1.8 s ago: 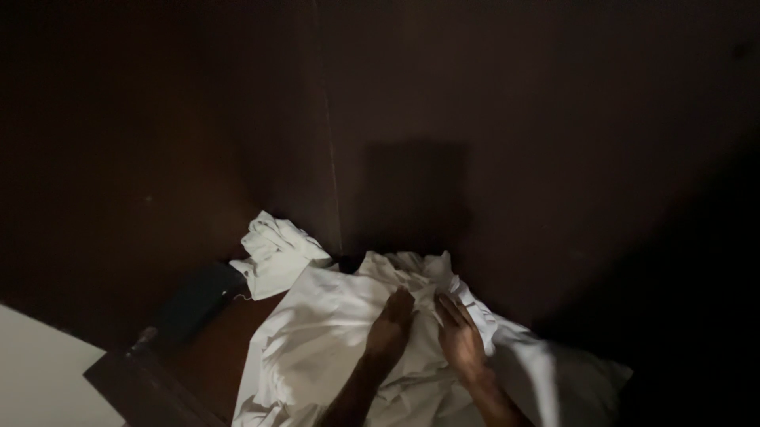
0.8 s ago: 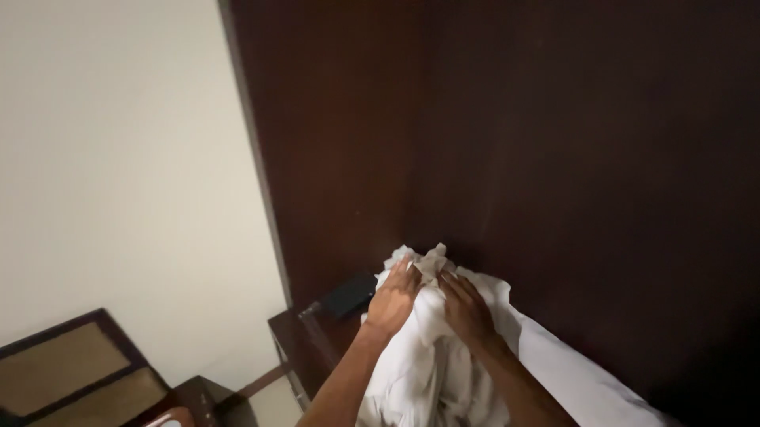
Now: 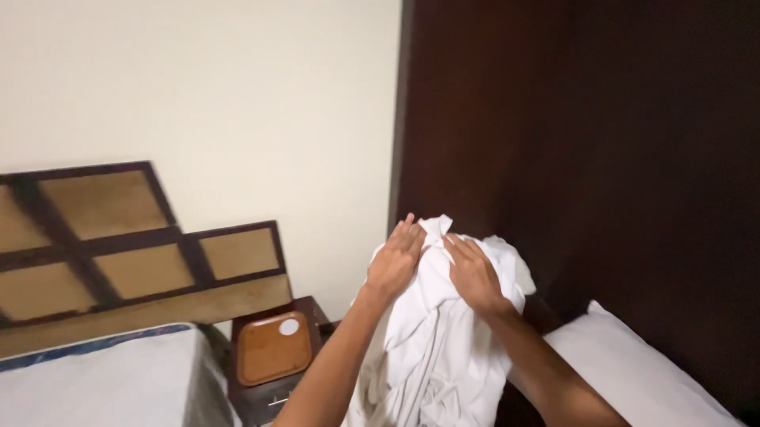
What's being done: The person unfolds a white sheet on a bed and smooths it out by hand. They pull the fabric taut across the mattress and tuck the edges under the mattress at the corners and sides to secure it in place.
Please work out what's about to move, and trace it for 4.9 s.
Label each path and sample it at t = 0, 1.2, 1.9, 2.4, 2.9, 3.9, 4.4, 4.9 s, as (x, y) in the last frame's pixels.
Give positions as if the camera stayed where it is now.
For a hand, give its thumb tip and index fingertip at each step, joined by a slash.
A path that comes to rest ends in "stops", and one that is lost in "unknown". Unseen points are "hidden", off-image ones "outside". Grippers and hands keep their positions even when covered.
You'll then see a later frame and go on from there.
large white bed sheet: (433, 338) (186, 396) outside outside outside outside stops
left hand: (426, 246)/(422, 230) (69, 285)/(65, 258) outside outside outside outside outside outside
right hand: (453, 261)/(444, 238) (113, 299)/(83, 276) outside outside outside outside outside outside

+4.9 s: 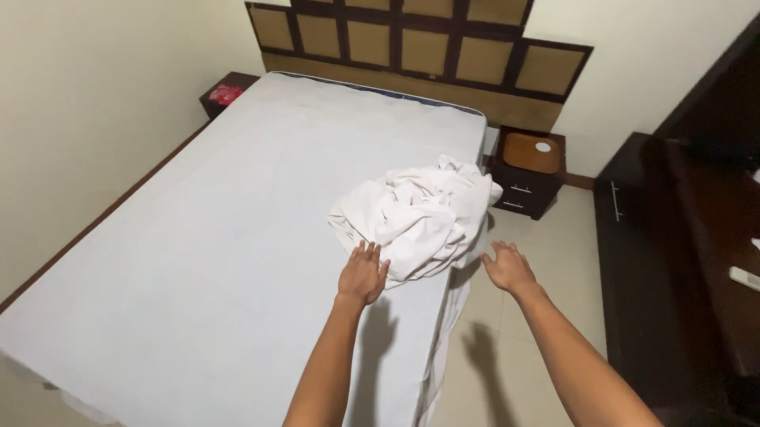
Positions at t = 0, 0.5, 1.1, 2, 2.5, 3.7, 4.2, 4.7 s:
large white bed sheet: (416, 219) (416, 219) (416, 219) (405, 213) (427, 219) (400, 279) (397, 273) (396, 272)
left hand: (387, 262)/(376, 245) (366, 262)/(360, 247) (387, 239)/(377, 222) (398, 241)/(395, 220) (382, 309)/(393, 287) outside/(328, 426) outside (258, 425)/(281, 401)
right hand: (481, 254)/(494, 241) (451, 269)/(465, 259) (414, 233)/(435, 218) (416, 230)/(415, 215) (411, 306)/(417, 294) outside unknown

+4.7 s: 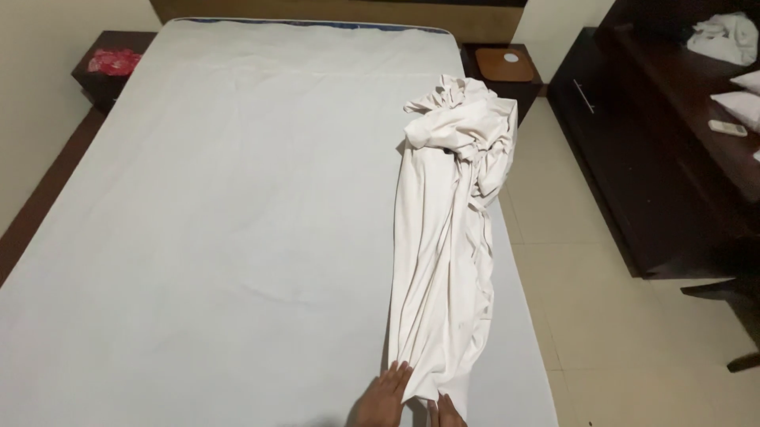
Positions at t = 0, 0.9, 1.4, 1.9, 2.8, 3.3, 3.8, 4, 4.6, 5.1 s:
large white bed sheet: (451, 213) (390, 204) (363, 193) (310, 178) (284, 194) (251, 204) (201, 246) (186, 254) (208, 249) (224, 244)
left hand: (400, 398)/(408, 368) (254, 316)/(279, 293) (183, 308)/(211, 286) (131, 288)/(157, 268) (74, 292)/(101, 270) (15, 310)/(47, 286) outside outside outside outside
right hand: (431, 400)/(435, 391) (271, 341)/(280, 326) (190, 324)/(198, 323) (131, 299)/(143, 299) (70, 300)/(89, 301) (19, 321)/(38, 318) outside outside outside outside

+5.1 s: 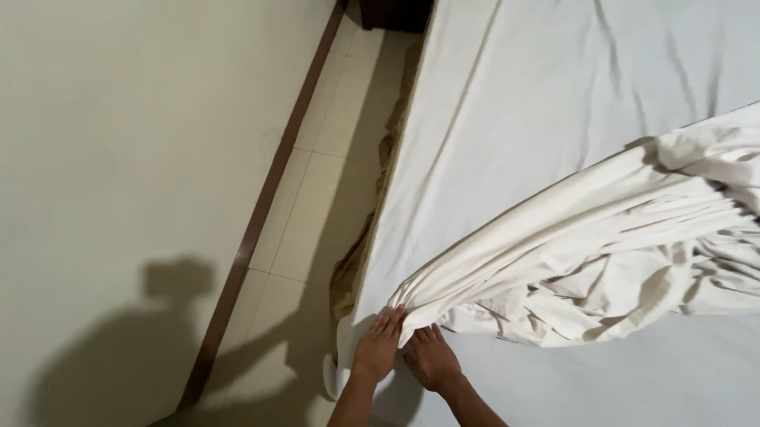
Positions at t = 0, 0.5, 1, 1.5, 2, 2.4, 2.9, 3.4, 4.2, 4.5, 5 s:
large white bed sheet: (629, 231) (695, 242) (695, 242) (695, 242) (711, 222) (719, 217) outside outside outside outside outside
left hand: (388, 345)/(401, 313) (470, 324)/(458, 292) (633, 334)/(617, 298) (656, 287)/(640, 260) (679, 237)/(665, 209) (688, 231)/(675, 204) outside outside outside outside outside
right hand: (404, 359)/(405, 344) (514, 346)/(519, 317) (686, 347)/(697, 320) (705, 283)/(719, 259) (692, 233)/(705, 199) (714, 232)/(714, 202) outside outside outside outside outside

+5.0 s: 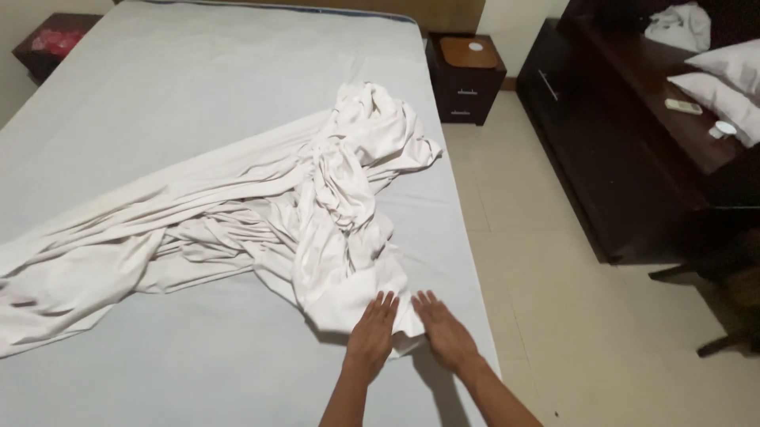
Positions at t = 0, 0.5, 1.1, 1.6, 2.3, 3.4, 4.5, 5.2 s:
large white bed sheet: (297, 208) (312, 244) (313, 276) (312, 277) (308, 296) (324, 290) (321, 287) (343, 323)
left hand: (389, 328)/(394, 297) (388, 337)/(384, 310) (390, 352)/(394, 325) (394, 360)/(396, 336) (408, 410)/(414, 382) outside/(469, 396) (373, 357)/(368, 332) (419, 415)/(418, 388)
right hand: (434, 327)/(416, 296) (393, 336)/(390, 307) (402, 353)/(397, 332) (405, 363)/(402, 344) (437, 415)/(423, 392) outside/(476, 401) (387, 362)/(389, 344) (438, 420)/(435, 402)

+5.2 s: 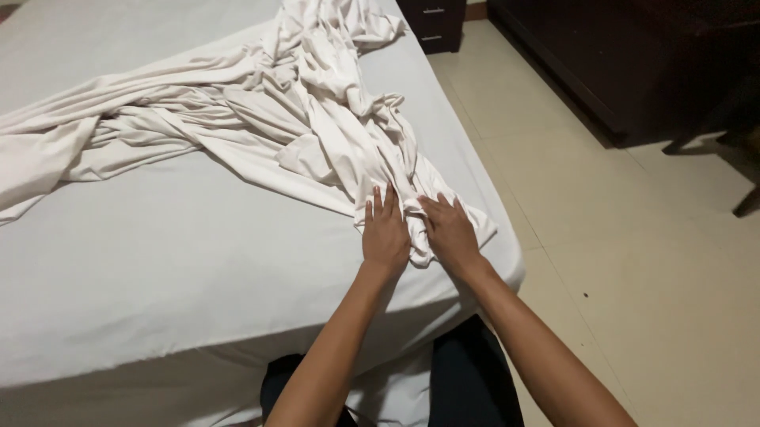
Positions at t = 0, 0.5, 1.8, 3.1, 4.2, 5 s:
large white bed sheet: (291, 113) (314, 120) (280, 100) (275, 108) (283, 121) (292, 127)
left hand: (404, 222)/(399, 196) (471, 235)/(461, 207) (278, 167)/(269, 147) (281, 199)/(275, 177) (298, 221)/(290, 201) (307, 232)/(299, 207)
right hand: (425, 216)/(419, 200) (491, 237)/(488, 219) (290, 170)/(299, 144) (296, 188)/(298, 176) (316, 209)/(316, 195) (330, 215)/(328, 201)

